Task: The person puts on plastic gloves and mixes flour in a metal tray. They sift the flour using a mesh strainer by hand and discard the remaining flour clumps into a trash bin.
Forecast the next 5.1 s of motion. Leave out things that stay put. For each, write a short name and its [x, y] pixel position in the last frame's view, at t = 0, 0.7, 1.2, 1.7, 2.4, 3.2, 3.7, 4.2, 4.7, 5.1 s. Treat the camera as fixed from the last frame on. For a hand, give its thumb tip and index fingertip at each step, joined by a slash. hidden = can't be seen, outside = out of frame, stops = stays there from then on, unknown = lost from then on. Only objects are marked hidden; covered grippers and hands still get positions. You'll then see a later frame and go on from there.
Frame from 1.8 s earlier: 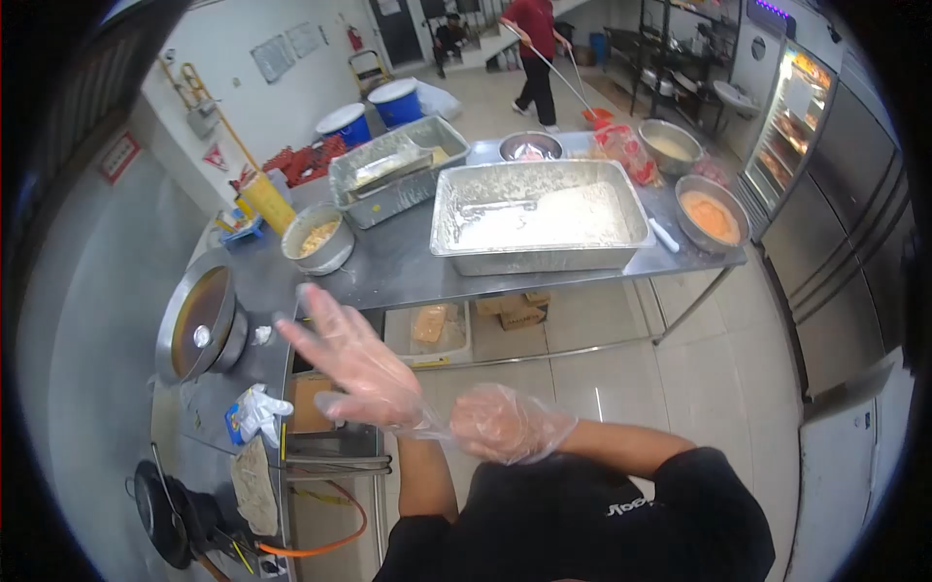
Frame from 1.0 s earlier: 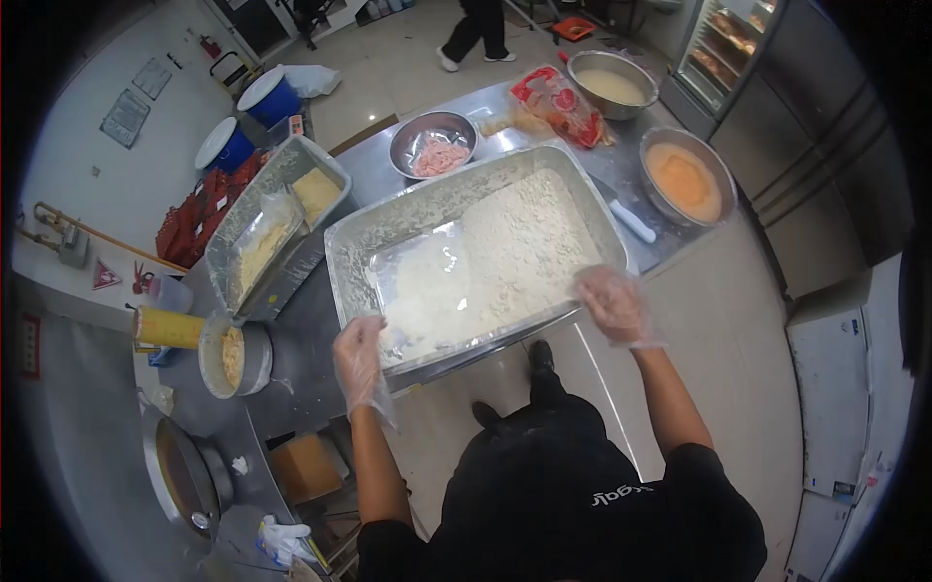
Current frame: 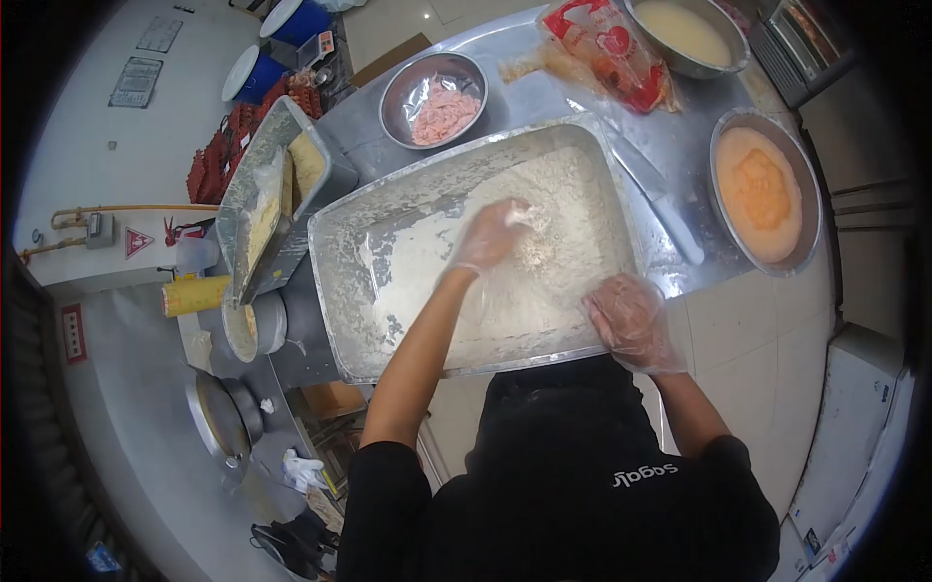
large rectangular metal flour tray: [473, 255] [453, 268] [438, 283] [438, 290] [451, 269] [466, 262] stops
left hand: [533, 234]/[527, 200] [489, 260]/[486, 262] [454, 310]/[456, 307] [435, 371]/[438, 362] [423, 381]/[430, 374] [422, 328]/[413, 328] [441, 185]/[433, 191] unknown
right hand: [597, 303]/[603, 305] [588, 300]/[589, 296] [577, 300]/[586, 297] [538, 348]/[548, 328] [546, 337]/[568, 319] [688, 419]/[686, 399] [798, 406]/[798, 405] [828, 373]/[823, 378] [849, 209]/[847, 212] [816, 66]/[816, 70]

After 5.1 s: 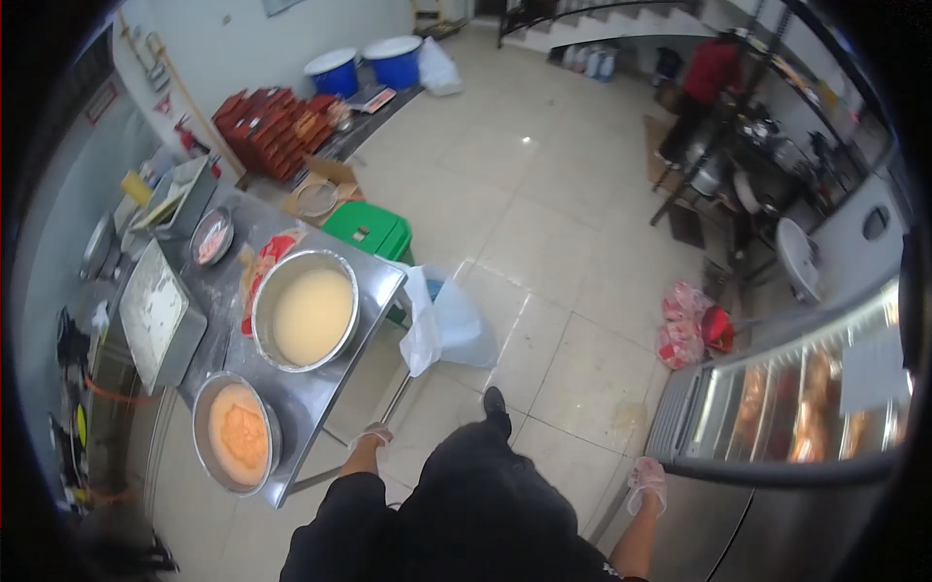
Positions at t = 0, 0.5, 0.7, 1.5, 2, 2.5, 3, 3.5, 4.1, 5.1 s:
mesh strainer with red handle: [316, 198] [316, 198] [316, 198] [316, 198] [316, 197] [318, 206] [327, 188] [459, 258] [546, 468] [372, 510]
left hand: [389, 437]/[386, 434] [475, 275]/[472, 283] [458, 288]/[454, 293] [393, 203]/[396, 211] [395, 206]/[400, 211] [389, 172]/[396, 179] [527, 177]/[533, 183] [626, 224]/[623, 222] [656, 325]/[654, 319] outside
right hand: [642, 461]/[638, 464] [640, 366]/[640, 369] [637, 264]/[633, 268] [505, 153]/[507, 157] [365, 190]/[366, 190] [347, 208]/[348, 207] [352, 211]/[349, 216] [471, 234]/[466, 236] [519, 444]/[509, 447] [385, 493]/[388, 487]

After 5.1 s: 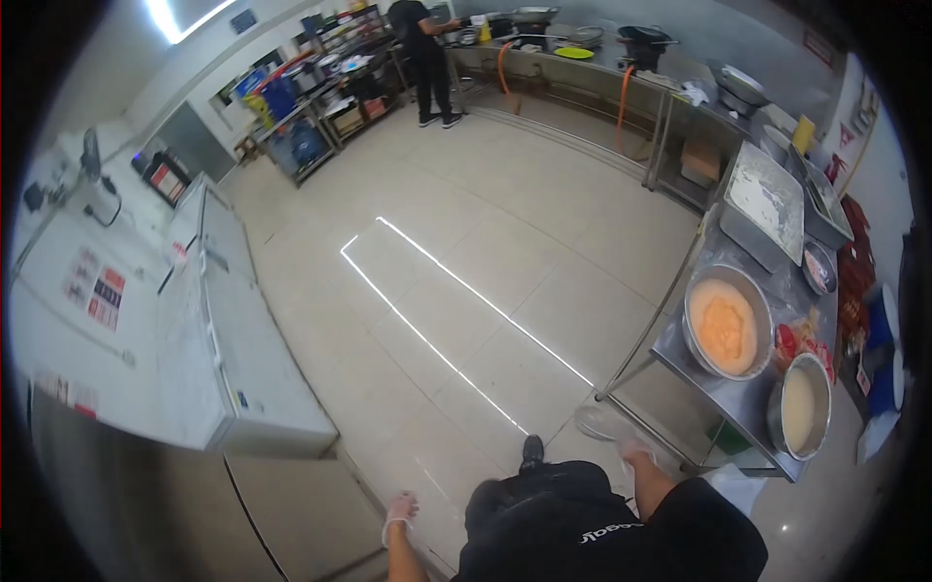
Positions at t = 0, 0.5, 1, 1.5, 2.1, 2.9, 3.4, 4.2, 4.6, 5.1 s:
mesh strainer with red handle: [601, 423] [522, 269] [632, 172] [769, 128] [780, 177] [780, 189] stops
left hand: [410, 495]/[411, 496] [417, 390]/[418, 386] [463, 213]/[465, 220] [544, 186]/[542, 192] [676, 140]/[671, 141] [768, 225]/[753, 237] [782, 200]/[778, 212] [783, 158]/[783, 162] [764, 153]/[764, 154] [765, 148]/[764, 150]
right hand: [619, 443]/[621, 443] [552, 301]/[557, 306] [635, 215]/[636, 220] [753, 141]/[749, 145] [760, 173]/[754, 177] [771, 221]/[771, 245] [780, 196]/[781, 211] [783, 217]/[782, 226] [745, 198]/[744, 209] [744, 186]/[742, 194]

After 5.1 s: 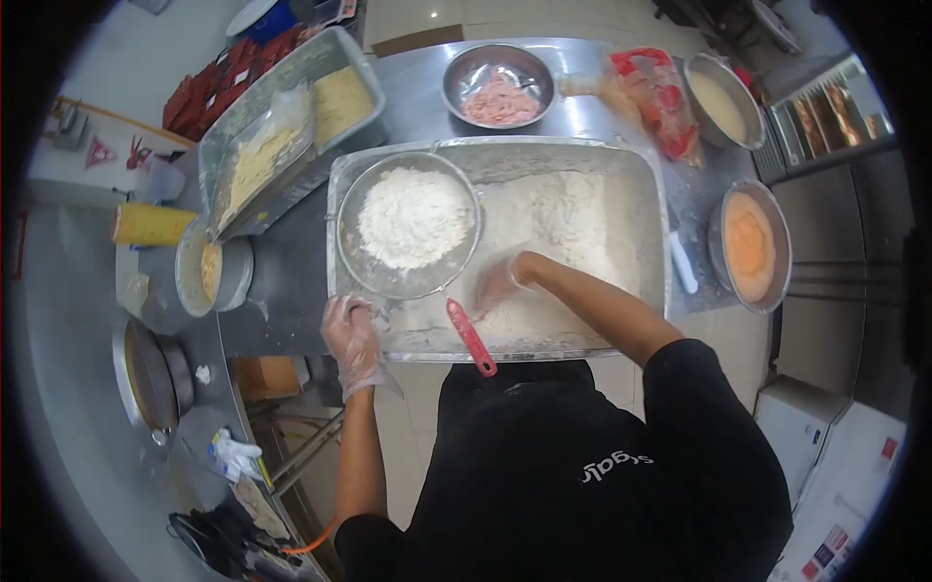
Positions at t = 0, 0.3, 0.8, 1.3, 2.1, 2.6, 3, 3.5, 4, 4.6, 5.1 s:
large rectangular metal flour tray: [498, 250] [523, 247] [500, 239] [500, 239] [500, 239] [499, 246] [496, 247] [495, 240] [469, 239] [400, 252] [411, 241]
left hand: [359, 308]/[366, 308] [481, 295]/[496, 300] [574, 278]/[556, 286] [588, 253]/[602, 257] [362, 240]/[364, 236] [374, 313]/[368, 317] [372, 312]/[367, 313] [377, 316]/[373, 312] [374, 323]/[373, 324] [375, 316]/[367, 313] [376, 317]/[368, 313]
right hand: [488, 311]/[492, 305] [532, 223]/[538, 216] [593, 276]/[597, 260] [585, 262]/[589, 249] [414, 208]/[422, 189] [470, 239]/[456, 226] [439, 270]/[423, 263] [469, 321]/[448, 314] [405, 298]/[386, 286] [368, 326]/[351, 314] [390, 323]/[372, 311]

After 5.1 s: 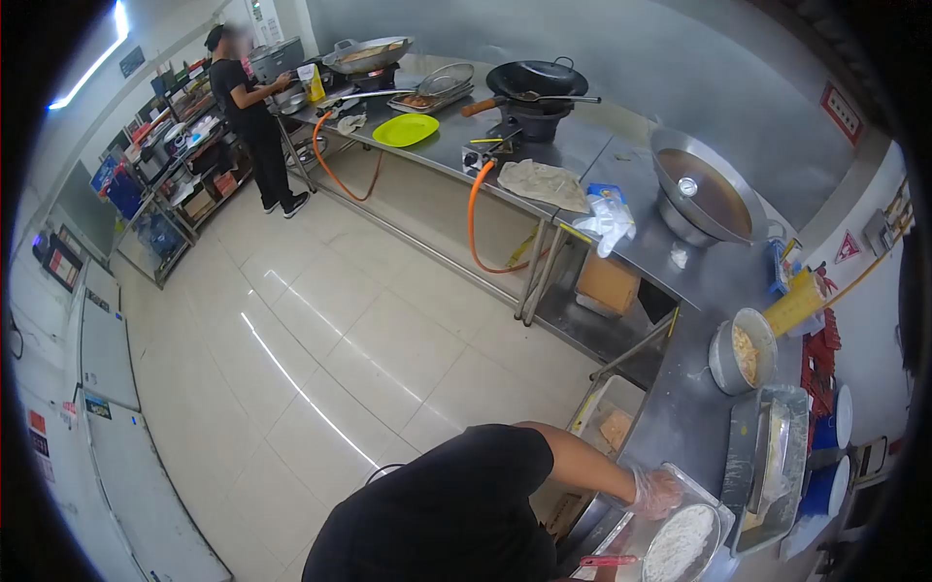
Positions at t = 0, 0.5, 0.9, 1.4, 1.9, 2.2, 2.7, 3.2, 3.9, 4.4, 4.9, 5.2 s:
large rectangular metal flour tray: [663, 535] [621, 580] outside [606, 578] [606, 578] [606, 578] [606, 578] [606, 578] [606, 578] [606, 578] outside outside
mesh strainer with red handle: [681, 544] [681, 544] [681, 544] [681, 544] [681, 544] [681, 544] [681, 544] [681, 544] [681, 544] [675, 546] [638, 573] [637, 563]
left hand: [663, 512]/[666, 504] [668, 512]/[667, 505] [706, 529]/[700, 527] outside outside outside outside outside outside outside [681, 508]/[682, 508] [685, 511]/[681, 508]
right hand: [643, 505]/[657, 496] outside outside outside outside outside outside outside outside [619, 571]/[608, 569] outside outside

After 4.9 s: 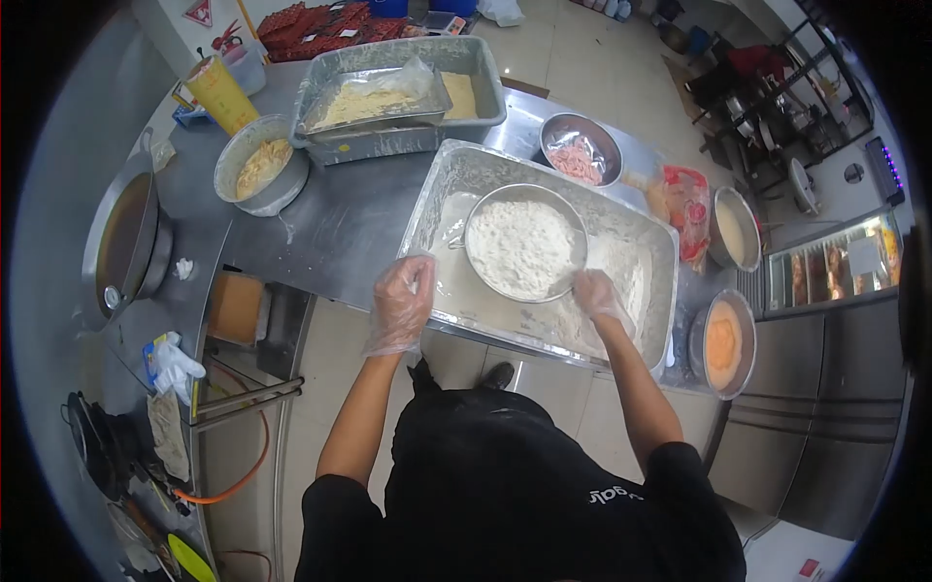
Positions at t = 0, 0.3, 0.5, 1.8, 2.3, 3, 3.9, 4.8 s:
mesh strainer with red handle: [526, 243] [512, 247] [513, 252] [504, 239] [493, 254] [500, 258] [507, 236] [497, 255]
left hand: [427, 266]/[426, 264] [431, 256]/[428, 261] [433, 255]/[427, 264] [439, 267]/[432, 279] [442, 276]/[434, 292] [433, 281]/[428, 294] stops
right hand: [573, 273]/[576, 287] [563, 277]/[567, 290] [563, 275]/[568, 289] [551, 262]/[556, 273] stops

